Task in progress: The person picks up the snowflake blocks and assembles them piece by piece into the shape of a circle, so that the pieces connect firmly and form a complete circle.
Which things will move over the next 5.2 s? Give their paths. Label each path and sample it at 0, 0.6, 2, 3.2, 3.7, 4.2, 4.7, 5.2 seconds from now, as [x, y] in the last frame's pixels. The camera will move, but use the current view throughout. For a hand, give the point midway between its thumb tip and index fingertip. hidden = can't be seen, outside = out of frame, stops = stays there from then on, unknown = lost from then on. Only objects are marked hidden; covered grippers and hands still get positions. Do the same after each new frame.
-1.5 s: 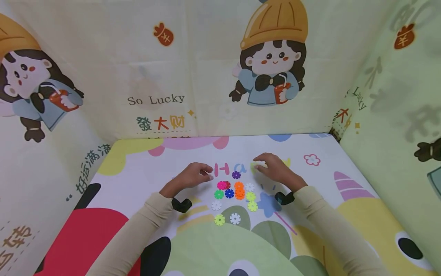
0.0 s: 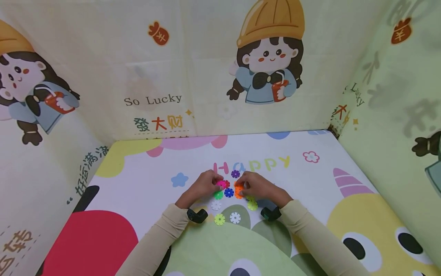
orange snowflake block: [238, 186] [239, 183] [233, 176] [229, 180] [224, 180] stops
orange snowflake block: [238, 189] [238, 189] [238, 189] [238, 189] [238, 189] [238, 185] [238, 183] [238, 175]
right hand: [238, 192] [239, 186] [237, 179] [231, 181] [237, 185] [238, 186] [239, 183] [239, 174]

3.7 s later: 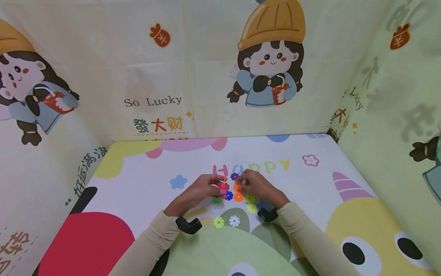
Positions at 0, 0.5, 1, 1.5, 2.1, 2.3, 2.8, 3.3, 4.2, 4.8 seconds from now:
orange snowflake block: [237, 187] [238, 187] [238, 186] [238, 178] [234, 175] [233, 175] [228, 175] [228, 173] [228, 175] [226, 178]
right hand: [237, 188] [237, 189] [238, 185] [239, 176] [235, 171] [234, 172] [228, 174] stops

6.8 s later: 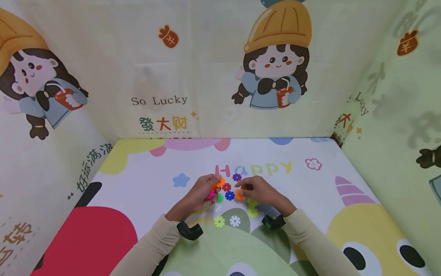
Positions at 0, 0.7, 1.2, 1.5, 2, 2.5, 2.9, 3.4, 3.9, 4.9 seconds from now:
pink snowflake block: [211, 195] [213, 193] [214, 195] [216, 196] [217, 196] [216, 196] [216, 204] [214, 204] stops
orange snowflake block: [216, 187] [219, 186] [221, 187] [221, 188] [222, 189] [221, 190] [220, 196] [218, 195] stops
orange snowflake block: [220, 182] [223, 181] [225, 183] [226, 184] [227, 184] [225, 185] [224, 191] [222, 189] [218, 190] [218, 191]
orange snowflake block: [239, 195] [236, 185] [233, 183] [233, 183] [233, 182] [231, 184] [230, 186] [227, 185] [222, 187] [221, 186]
right hand: [238, 194] [237, 187] [236, 185] [235, 185] [234, 185] [231, 188] [231, 190] [240, 191] [252, 190] [255, 195]

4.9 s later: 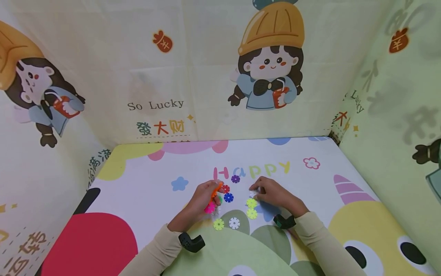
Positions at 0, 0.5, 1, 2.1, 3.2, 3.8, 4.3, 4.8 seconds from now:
white snowflake block: [253, 192] [257, 192] [258, 186] [244, 182] [233, 185] [232, 187] [228, 183] [221, 179]
left hand: [221, 184] [224, 187] [226, 189] [230, 188] [230, 188] [230, 188] [225, 183] [219, 181]
right hand: [253, 196] [257, 195] [257, 185] [242, 184] [234, 185] [233, 186] [232, 182] [243, 192]

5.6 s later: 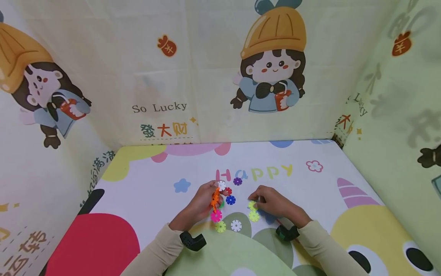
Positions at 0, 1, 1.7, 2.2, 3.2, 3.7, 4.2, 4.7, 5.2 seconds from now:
white snowflake block: [221, 186] [222, 188] [223, 188] [224, 189] [224, 191] [226, 194] stops
yellow-green snowflake block: [252, 205] [253, 205] [254, 206] [254, 206] [250, 200] [245, 194] [237, 192] stops
left hand: [220, 185] [220, 186] [221, 187] [222, 188] [222, 189] [227, 192] stops
right hand: [252, 205] [254, 207] [255, 207] [256, 207] [250, 200] [246, 196] [239, 194] stops

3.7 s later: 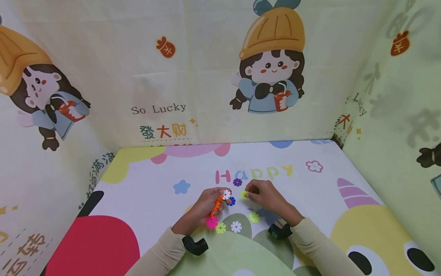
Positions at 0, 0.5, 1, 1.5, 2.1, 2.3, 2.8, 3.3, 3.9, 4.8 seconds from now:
pink snowflake block: [212, 222] [213, 222] [214, 221] [214, 222] [215, 222] [215, 222] [219, 222] [215, 224] [222, 222] [224, 226]
white snowflake block: [226, 195] [228, 195] [228, 193] [228, 195] [228, 194] [227, 194] [228, 193] [219, 192] [217, 193] [215, 195]
yellow-green snowflake block: [245, 195] [237, 193] [236, 193] [237, 193] [235, 193] [234, 193] [234, 192] [225, 188] [221, 186] [218, 189]
left hand: [226, 193] [228, 193] [228, 191] [228, 192] [230, 192] [229, 192] [228, 190] [218, 187] stops
right hand: [246, 196] [239, 195] [239, 196] [238, 195] [237, 196] [236, 197] [236, 196] [233, 202] [228, 203] [232, 206]

